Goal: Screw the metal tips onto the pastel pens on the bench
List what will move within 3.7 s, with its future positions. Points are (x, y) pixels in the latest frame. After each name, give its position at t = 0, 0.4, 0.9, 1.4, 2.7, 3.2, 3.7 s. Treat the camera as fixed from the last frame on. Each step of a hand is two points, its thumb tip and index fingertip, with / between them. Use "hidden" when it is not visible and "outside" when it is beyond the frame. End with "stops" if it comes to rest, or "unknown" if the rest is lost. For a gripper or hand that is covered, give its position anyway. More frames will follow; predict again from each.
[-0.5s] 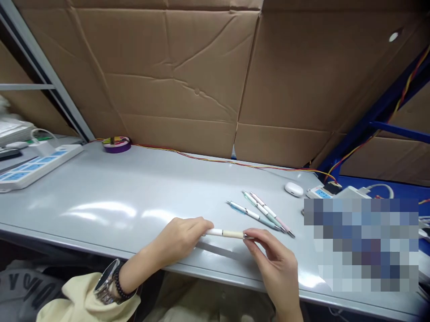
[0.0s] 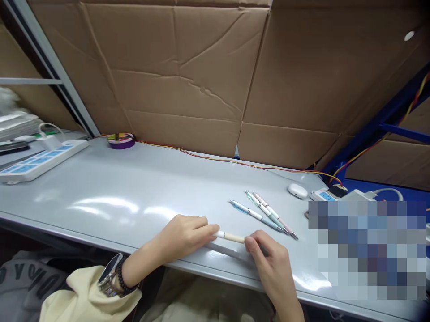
cream pen: (223, 235) (221, 231) (220, 229) (221, 230) (218, 246) (225, 247) (248, 232)
left hand: (213, 233)/(214, 231) (212, 231)/(214, 229) (211, 229)/(214, 227) (212, 230)/(214, 228) (204, 282)/(219, 247) (200, 291)/(221, 252) (212, 239)/(223, 215)
right hand: (247, 236)/(248, 253) (247, 239)/(244, 234) (247, 238)/(244, 233) (247, 235)/(244, 241) (233, 246)/(237, 271) (238, 241)/(238, 262) (281, 235)/(269, 242)

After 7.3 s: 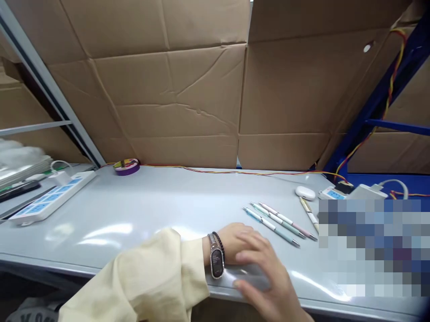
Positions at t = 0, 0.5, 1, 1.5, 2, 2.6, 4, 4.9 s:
cream pen: (308, 212) (295, 215) (284, 221) (284, 221) (284, 221) (284, 221) (284, 221) (273, 226)
pink pen: (288, 221) (288, 221) (288, 221) (288, 221) (288, 221) (288, 221) (288, 221) (276, 229)
mint green pen: (277, 220) (277, 220) (277, 220) (277, 220) (277, 220) (277, 220) (277, 220) (273, 231)
light blue pen: (271, 226) (271, 226) (271, 226) (271, 226) (271, 226) (271, 226) (271, 226) (255, 240)
right hand: (243, 267)/(243, 254) (314, 230)/(307, 226) (239, 271)/(230, 246) (226, 290)/(220, 277) (231, 287)/(222, 275) (234, 282)/(223, 257) (277, 235)/(282, 212) (250, 259)/(237, 244)

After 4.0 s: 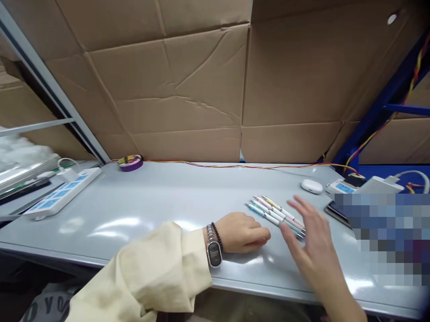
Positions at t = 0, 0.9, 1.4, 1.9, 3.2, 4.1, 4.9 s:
cream pen: (286, 213) (275, 220) (269, 224) (271, 224) (268, 222) (267, 225) (266, 224)
pink pen: (279, 214) (274, 223) (272, 229) hidden (265, 227) hidden hidden
mint green pen: (275, 216) (274, 227) (273, 232) (270, 231) (265, 232) (272, 235) (270, 234)
light blue pen: (271, 219) (259, 234) (271, 238) (265, 237) (266, 237) (273, 242) (261, 236)
left hand: (264, 241)/(262, 241) (265, 245)/(269, 222) (262, 237)/(268, 217) (262, 243)/(268, 223) (266, 243)/(263, 219) (260, 228)/(255, 225) (261, 226)/(258, 221)
right hand: (280, 230)/(286, 206) (252, 253)/(238, 238) (230, 273)/(223, 263) (230, 275)/(224, 276) (275, 231)/(270, 220) (230, 262)/(220, 256) (262, 243)/(254, 224)

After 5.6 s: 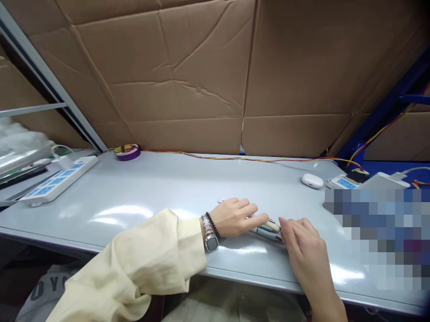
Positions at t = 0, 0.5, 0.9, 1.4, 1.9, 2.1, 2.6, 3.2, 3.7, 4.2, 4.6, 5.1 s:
cream pen: (270, 224) (267, 220) (268, 219) (267, 218) (267, 218) (270, 223) (247, 194) (191, 163) (196, 168) (212, 168) (215, 168) (220, 169)
metal pen tip: hidden hidden (279, 222) (278, 220) (280, 221) (283, 220) (290, 216) hidden hidden hidden hidden hidden
small pen spring: hidden hidden hidden hidden hidden hidden (281, 226) (281, 226) (270, 205) (258, 183) (249, 165) (224, 151)
left hand: (260, 220)/(263, 218) (256, 216)/(261, 214) (256, 215)/(259, 213) (254, 214)/(258, 211) (253, 214)/(258, 213) (257, 220)/(261, 217) (239, 194)/(245, 195) (183, 157)/(193, 159) (189, 157)/(194, 161) (213, 162)/(217, 168) (218, 166)/(223, 173) (222, 169)/(227, 176)
right hand: (280, 222)/(283, 243) (279, 222)/(276, 236) (280, 221)/(274, 228) (278, 222)/(274, 216) (277, 226)/(277, 213) (281, 222)/(280, 237) (290, 220)/(292, 217) (323, 215)/(314, 218) (288, 192)/(294, 193) unknown

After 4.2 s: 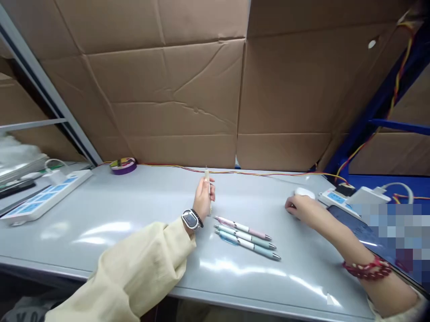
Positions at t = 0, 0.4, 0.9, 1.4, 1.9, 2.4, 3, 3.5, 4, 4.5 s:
cream pen: (208, 183) (208, 185) (212, 184) (212, 184) (211, 185) (222, 203) stops
small pen spring: (252, 199) (242, 181) (219, 167) (219, 167) (218, 172) hidden hidden hidden hidden hidden
left hand: (208, 177)/(213, 183) (213, 181)/(218, 187) (217, 184)/(223, 190) (217, 184)/(223, 190) (216, 184)/(223, 189) (226, 202)/(229, 203) (225, 201)/(230, 197) (224, 197)/(227, 190) stops

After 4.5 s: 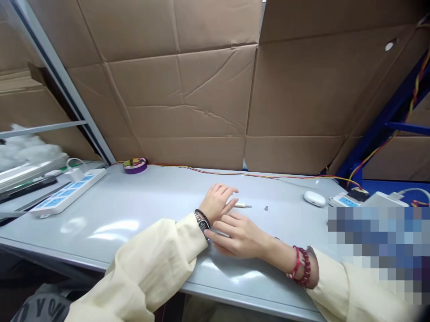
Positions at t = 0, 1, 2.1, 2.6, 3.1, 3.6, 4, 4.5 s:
pink pen: (253, 227) (253, 227) (253, 227) (253, 227) (253, 227) (252, 229) (263, 219) (265, 223)
left hand: (236, 198)/(238, 194) (236, 199)/(238, 194) (237, 200)/(239, 195) (237, 201)/(239, 196) (231, 188)/(235, 185) unknown
right hand: (215, 240)/(206, 234) (216, 245)/(215, 245) (217, 247)/(221, 245) (216, 248)/(216, 244) (253, 213)/(246, 211) (284, 237)/(279, 241) (288, 223)/(282, 224) (293, 226)/(297, 249)

